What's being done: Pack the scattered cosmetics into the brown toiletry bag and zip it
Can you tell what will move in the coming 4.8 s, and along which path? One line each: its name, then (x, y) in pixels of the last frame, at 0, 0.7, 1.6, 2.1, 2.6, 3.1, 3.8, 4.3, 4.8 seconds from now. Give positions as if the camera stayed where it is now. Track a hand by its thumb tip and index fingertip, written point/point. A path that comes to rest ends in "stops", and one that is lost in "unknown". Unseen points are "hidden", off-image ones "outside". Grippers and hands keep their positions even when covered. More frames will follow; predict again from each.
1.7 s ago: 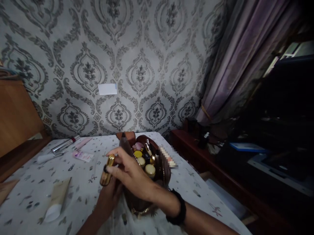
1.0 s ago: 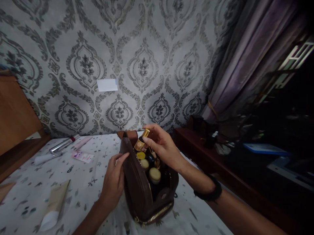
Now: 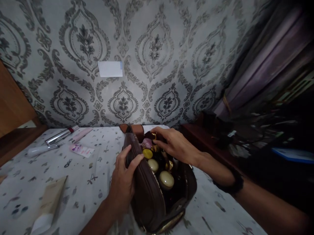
right hand: (154, 141)/(150, 136) (154, 146)/(153, 145) (157, 149)/(157, 152) (154, 149)/(154, 149) (155, 149)/(156, 150) (153, 146)/(153, 149) (153, 148)/(153, 148) (155, 148)/(155, 150) unknown

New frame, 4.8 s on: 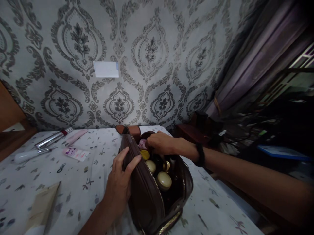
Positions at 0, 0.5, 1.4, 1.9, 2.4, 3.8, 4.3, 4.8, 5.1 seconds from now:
left hand: (129, 170)/(139, 155) (129, 170)/(139, 155) (129, 170)/(140, 155) (128, 170)/(139, 155) (129, 171)/(136, 155) (71, 182)/(81, 170) (76, 163)/(78, 155) (73, 145)/(70, 140) (68, 148)/(66, 144)

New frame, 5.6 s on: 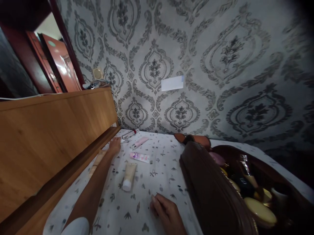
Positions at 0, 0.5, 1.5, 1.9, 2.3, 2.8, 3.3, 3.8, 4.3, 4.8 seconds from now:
white bottle with silver cap: (119, 142) (118, 142) (154, 179) (153, 181) (153, 181) (157, 185) (161, 187) (167, 201) (180, 216) outside
left hand: (123, 143)/(121, 139) (122, 143)/(121, 142) (153, 180)/(158, 177) (152, 179)/(156, 178) (151, 179)/(152, 174) (157, 184)/(157, 176) (162, 187)/(159, 177) (167, 197)/(167, 183) (172, 201)/(171, 192) (207, 191)/(204, 173)
right hand: (152, 196)/(155, 212) (152, 196)/(154, 212) (157, 193)/(158, 186) (155, 196)/(161, 188) (156, 193)/(159, 184) (161, 198)/(164, 188) (170, 196)/(166, 191) (176, 187)/(173, 181) (194, 214)/(197, 214) outside

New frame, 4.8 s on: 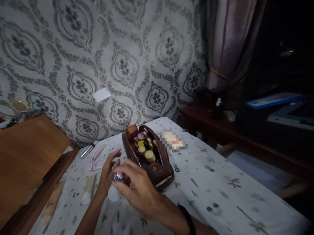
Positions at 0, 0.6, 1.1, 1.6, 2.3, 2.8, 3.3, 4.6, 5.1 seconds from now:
white bottle with silver cap: (115, 189) (144, 146) (135, 136) (127, 134) (127, 134) hidden hidden (129, 138) (129, 138)
left hand: (120, 161)/(120, 151) (125, 161)/(131, 152) (126, 162)/(131, 154) stops
right hand: (113, 182)/(110, 177) (155, 135)/(153, 132) (137, 129)/(136, 128) (125, 129)/(124, 129) (127, 134)/(124, 132) (130, 135)/(127, 134) (131, 137)/(126, 136) (130, 133)/(129, 135) (129, 143)/(129, 146)

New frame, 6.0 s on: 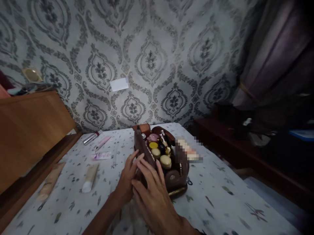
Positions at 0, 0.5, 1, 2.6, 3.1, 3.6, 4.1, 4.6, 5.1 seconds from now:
silver bottle with red band: (91, 138) (91, 138) (91, 138) (95, 137) (97, 138) (103, 136) (111, 152) (113, 161) (111, 166)
left hand: (140, 170)/(142, 155) (117, 170)/(122, 165) (109, 169)/(114, 165) (90, 139)/(90, 139) (95, 141)/(94, 141) (100, 141)/(100, 145) (109, 156)/(116, 160) (117, 166)/(119, 168) (104, 159)/(112, 160)
right hand: (138, 184)/(132, 184) (119, 198)/(113, 201) (112, 183)/(110, 186) unknown

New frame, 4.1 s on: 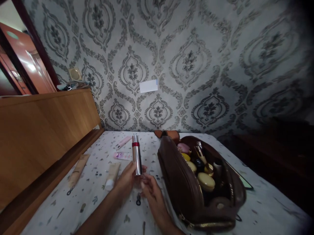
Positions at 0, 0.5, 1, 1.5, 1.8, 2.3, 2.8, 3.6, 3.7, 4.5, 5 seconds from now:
silver bottle with red band: (137, 155) (138, 167) (135, 171) (135, 170) (135, 171) (138, 176) (145, 186) (152, 184) (154, 185) (159, 186) (172, 189)
left hand: (137, 160)/(141, 165) (146, 173)/(145, 175) (131, 162)/(137, 165) (130, 161)/(136, 164) (131, 161)/(136, 163) (135, 169)/(137, 162) (140, 180)/(141, 163) (149, 173)/(146, 161) (150, 173)/(148, 162) (157, 174)/(153, 165) (165, 171)/(163, 162)
right hand: (143, 182)/(142, 177) (145, 181)/(148, 178) (149, 180)/(146, 189) (144, 184)/(145, 180) (142, 188)/(146, 180) (141, 194)/(144, 181) (146, 187)/(142, 185) unknown

